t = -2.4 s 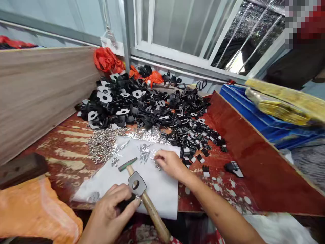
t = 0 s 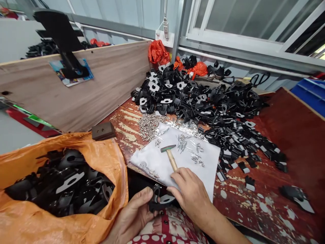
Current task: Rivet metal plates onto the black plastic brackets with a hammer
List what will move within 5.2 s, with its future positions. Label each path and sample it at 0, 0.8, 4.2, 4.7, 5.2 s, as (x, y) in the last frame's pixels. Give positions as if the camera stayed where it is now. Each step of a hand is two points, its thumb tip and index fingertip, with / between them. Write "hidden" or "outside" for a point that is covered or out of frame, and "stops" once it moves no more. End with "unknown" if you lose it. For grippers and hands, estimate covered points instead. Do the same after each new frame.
wooden-handled hammer: (176, 170) (182, 179) (186, 178) stops
black bracket with metal plate: (159, 201) (153, 185) hidden hidden hidden
black bracket with metal plate: hidden hidden (188, 121) (171, 149) (183, 169)
left hand: (155, 194)/(153, 197) (153, 173)/(155, 171) unknown
right hand: (171, 185)/(172, 179) (196, 188)/(183, 173) (194, 122)/(188, 117) (175, 142)/(175, 136) (245, 182)/(248, 172)

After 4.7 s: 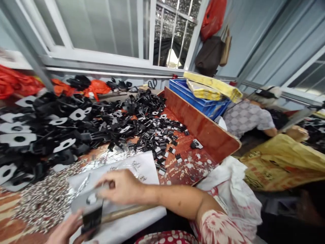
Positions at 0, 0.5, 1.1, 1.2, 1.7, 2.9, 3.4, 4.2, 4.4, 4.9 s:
black bracket with metal plate: (90, 206) (118, 211) (130, 201) (129, 201) (131, 202) (116, 202) (123, 204) (109, 217) stops
small black plastic clip: hidden (174, 157) (132, 198) (131, 199) (132, 200) hidden hidden hidden hidden hidden
right hand: (92, 193)/(90, 186) (176, 159)/(174, 151) (136, 193)/(127, 198) (137, 193)/(128, 198) (138, 202)/(128, 202) (139, 174)/(133, 177) (129, 195)/(127, 197) (127, 169)/(125, 174) (130, 166)/(129, 170) (127, 168)/(127, 171)

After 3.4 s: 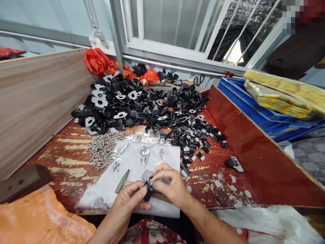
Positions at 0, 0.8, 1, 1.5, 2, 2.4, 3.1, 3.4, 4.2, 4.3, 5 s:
black bracket with metal plate: (148, 185) (135, 189) (135, 188) (136, 188) (137, 188) (138, 188) (131, 188) (135, 189) (128, 193) (128, 194) (117, 200)
metal rivet pin: hidden hidden hidden hidden hidden hidden hidden (153, 150) (125, 189) (126, 190) (116, 201)
left hand: (148, 188)/(149, 191) (133, 192)/(128, 203) (132, 191)/(128, 202) unknown
right hand: (154, 180)/(152, 180) (155, 155)/(152, 159) (158, 154)/(156, 156) (155, 154)/(155, 156) (228, 173)/(224, 172) (159, 154)/(159, 157) (166, 146)/(163, 147) (157, 151)/(155, 153) (132, 186)/(130, 192) (131, 186)/(130, 192) (121, 204)/(117, 211)

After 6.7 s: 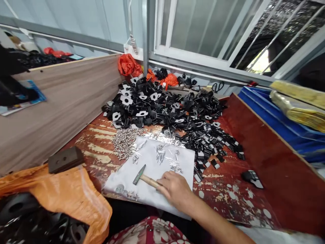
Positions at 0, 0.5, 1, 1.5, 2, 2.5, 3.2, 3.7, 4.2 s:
wooden-handled hammer: (155, 184) (167, 192) stops
black bracket with metal plate: hidden (173, 130) (170, 154) (165, 196) (170, 195) (165, 195) (151, 191) (147, 189) (147, 189)
small black plastic clip: hidden hidden (215, 160) (207, 166) (171, 191) (165, 191) hidden hidden hidden
right hand: (160, 183)/(159, 179) (177, 133)/(173, 129) (213, 164)/(210, 160) (209, 170)/(203, 166) (176, 192)/(167, 188) (170, 191)/(161, 188) (165, 149)/(157, 148) (173, 145)/(171, 144) (177, 147)/(175, 146)

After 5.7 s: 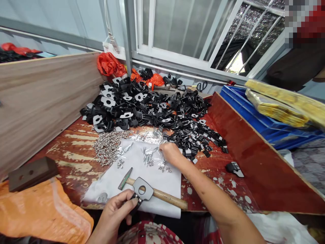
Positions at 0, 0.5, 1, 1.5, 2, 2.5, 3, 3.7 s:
wooden-handled hammer: (155, 193) (155, 193) (155, 193) (155, 193) (155, 193) (155, 193) (144, 188) (134, 197)
black bracket with metal plate: (140, 193) (133, 186) (130, 186) (127, 190) (129, 196) (127, 194) (96, 238) (108, 219)
metal rivet pin: (159, 148) (149, 171) (132, 193) (124, 187) (127, 191) hidden hidden hidden
left hand: (139, 196)/(131, 210) (122, 185)/(130, 186) (125, 184)/(128, 190) (124, 184)/(128, 187) (125, 185)/(131, 187) (125, 188)/(126, 197) (90, 229)/(98, 219) (103, 201)/(112, 206)
right hand: (164, 151)/(160, 153) (156, 169)/(153, 171) (140, 190)/(131, 189) (136, 190)/(125, 190) (133, 185)/(132, 189) (129, 198)/(125, 203) (146, 197)/(146, 191) (152, 200)/(138, 188)

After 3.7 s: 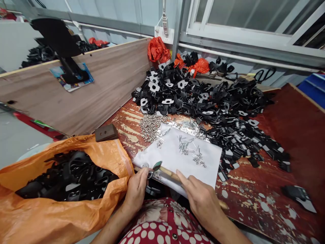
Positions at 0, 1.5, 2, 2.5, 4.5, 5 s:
wooden-handled hammer: (174, 176) (188, 177) stops
black bracket with metal plate: hidden (211, 109) (199, 132) (182, 165) hidden (156, 162)
small black plastic clip: hidden hidden (209, 131) (204, 142) hidden hidden
heap of small metal springs: (151, 127) (151, 127) (151, 127) (151, 127) (177, 125) (190, 146)
right hand: (189, 186)/(178, 171) (216, 113)/(209, 111) (211, 144)/(203, 136) (209, 143)/(202, 140) (177, 119)/(176, 116) (203, 120)/(199, 120)

